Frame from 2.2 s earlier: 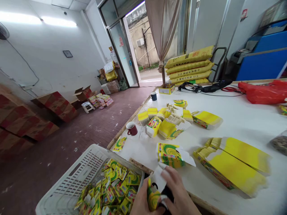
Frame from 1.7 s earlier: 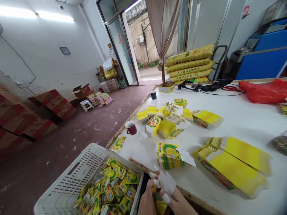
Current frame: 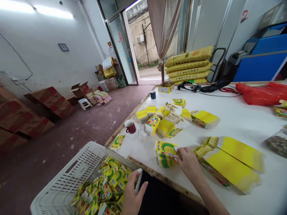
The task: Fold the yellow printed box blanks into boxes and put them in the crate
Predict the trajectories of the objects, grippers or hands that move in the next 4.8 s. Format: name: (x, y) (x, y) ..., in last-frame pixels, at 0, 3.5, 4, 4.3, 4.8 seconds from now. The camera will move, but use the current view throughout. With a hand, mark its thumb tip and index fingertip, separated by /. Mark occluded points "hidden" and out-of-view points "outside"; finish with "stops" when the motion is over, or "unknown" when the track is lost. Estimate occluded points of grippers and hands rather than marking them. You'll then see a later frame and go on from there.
yellow printed box blank: (168, 148) hidden (148, 182) (153, 190) (164, 192)

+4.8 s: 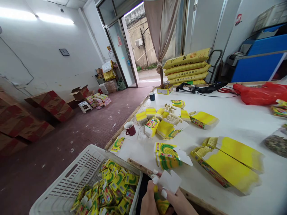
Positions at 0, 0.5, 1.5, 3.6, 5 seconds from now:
yellow printed box blank: (163, 194) (155, 190) (154, 185) hidden hidden
yellow printed box blank: (169, 150) (169, 150) (169, 150) (148, 185) (150, 181)
left hand: (169, 203)/(152, 180) (158, 190)/(151, 176) (159, 197)/(154, 178) (145, 177)/(153, 176) unknown
right hand: (159, 184)/(155, 173) (156, 190)/(149, 176) (161, 193)/(155, 170) (156, 196)/(156, 182) (156, 189)/(151, 185)

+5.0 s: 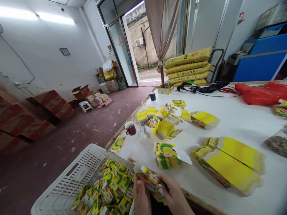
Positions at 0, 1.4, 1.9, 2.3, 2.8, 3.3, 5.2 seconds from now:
yellow printed box blank: (150, 181) (153, 190) (155, 189) (156, 189) (119, 172) hidden hidden
yellow printed box blank: (168, 150) (168, 150) (168, 150) (168, 150) (168, 150) (166, 149) (140, 187)
right hand: (157, 188)/(151, 185) (156, 195)/(150, 177) (167, 195)/(157, 191) (169, 196)/(158, 188) (179, 160)/(175, 153) (178, 156)/(177, 156) (148, 214)/(144, 187)

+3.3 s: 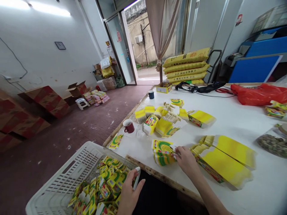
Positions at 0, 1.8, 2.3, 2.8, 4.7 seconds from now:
yellow printed box blank: (164, 147) (138, 184) (141, 182) (146, 179) (156, 190)
right hand: (175, 154)/(174, 153) (146, 210)/(142, 184) (148, 199)/(146, 189) (149, 187)/(153, 187) (159, 190)/(150, 174)

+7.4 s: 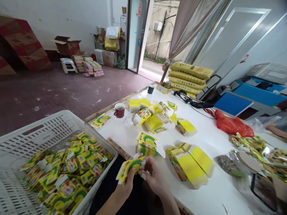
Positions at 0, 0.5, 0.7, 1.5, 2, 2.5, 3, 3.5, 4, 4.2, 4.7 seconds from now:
yellow printed box blank: (131, 168) (128, 163) (127, 165) (123, 169) (134, 166) (132, 187) (140, 182) (136, 174) (133, 180) (135, 175) (101, 161)
right hand: (138, 173)/(143, 169) (134, 174)/(140, 170) (129, 182)/(136, 176) (124, 194)/(127, 177) (141, 170)/(140, 172) (142, 183)/(136, 184) (141, 175)/(137, 161) (140, 179)/(134, 166) (143, 186)/(134, 182) (140, 182)/(139, 163) (161, 162)/(157, 167)

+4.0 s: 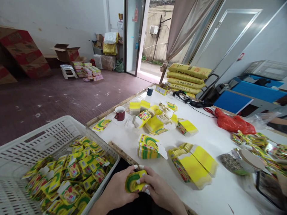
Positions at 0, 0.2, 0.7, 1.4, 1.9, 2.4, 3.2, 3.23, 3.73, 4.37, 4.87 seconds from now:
yellow printed box blank: (136, 182) (138, 176) (87, 173) stops
yellow printed box blank: (151, 143) (151, 143) (151, 143) (151, 143) (154, 148) (154, 149) (155, 149) (156, 148) (156, 148) (131, 162) (133, 162)
left hand: (137, 193)/(139, 169) (138, 187)/(140, 166) (108, 171)/(105, 162) (137, 157)/(132, 144) (147, 157)/(149, 143) (148, 158)/(149, 142) (154, 161)/(153, 142) (154, 161)/(153, 142) (157, 161)/(149, 138) (136, 158)/(140, 156) (133, 161)/(132, 153)
right hand: (147, 188)/(138, 184) (144, 184)/(142, 165) (163, 163)/(160, 169) (157, 152)/(159, 146) (155, 159)/(153, 141) (160, 155)/(159, 151) (160, 156)/(162, 151) (160, 156)/(162, 151) (162, 153)/(165, 150) (142, 172)/(144, 162) (135, 172)/(137, 166)

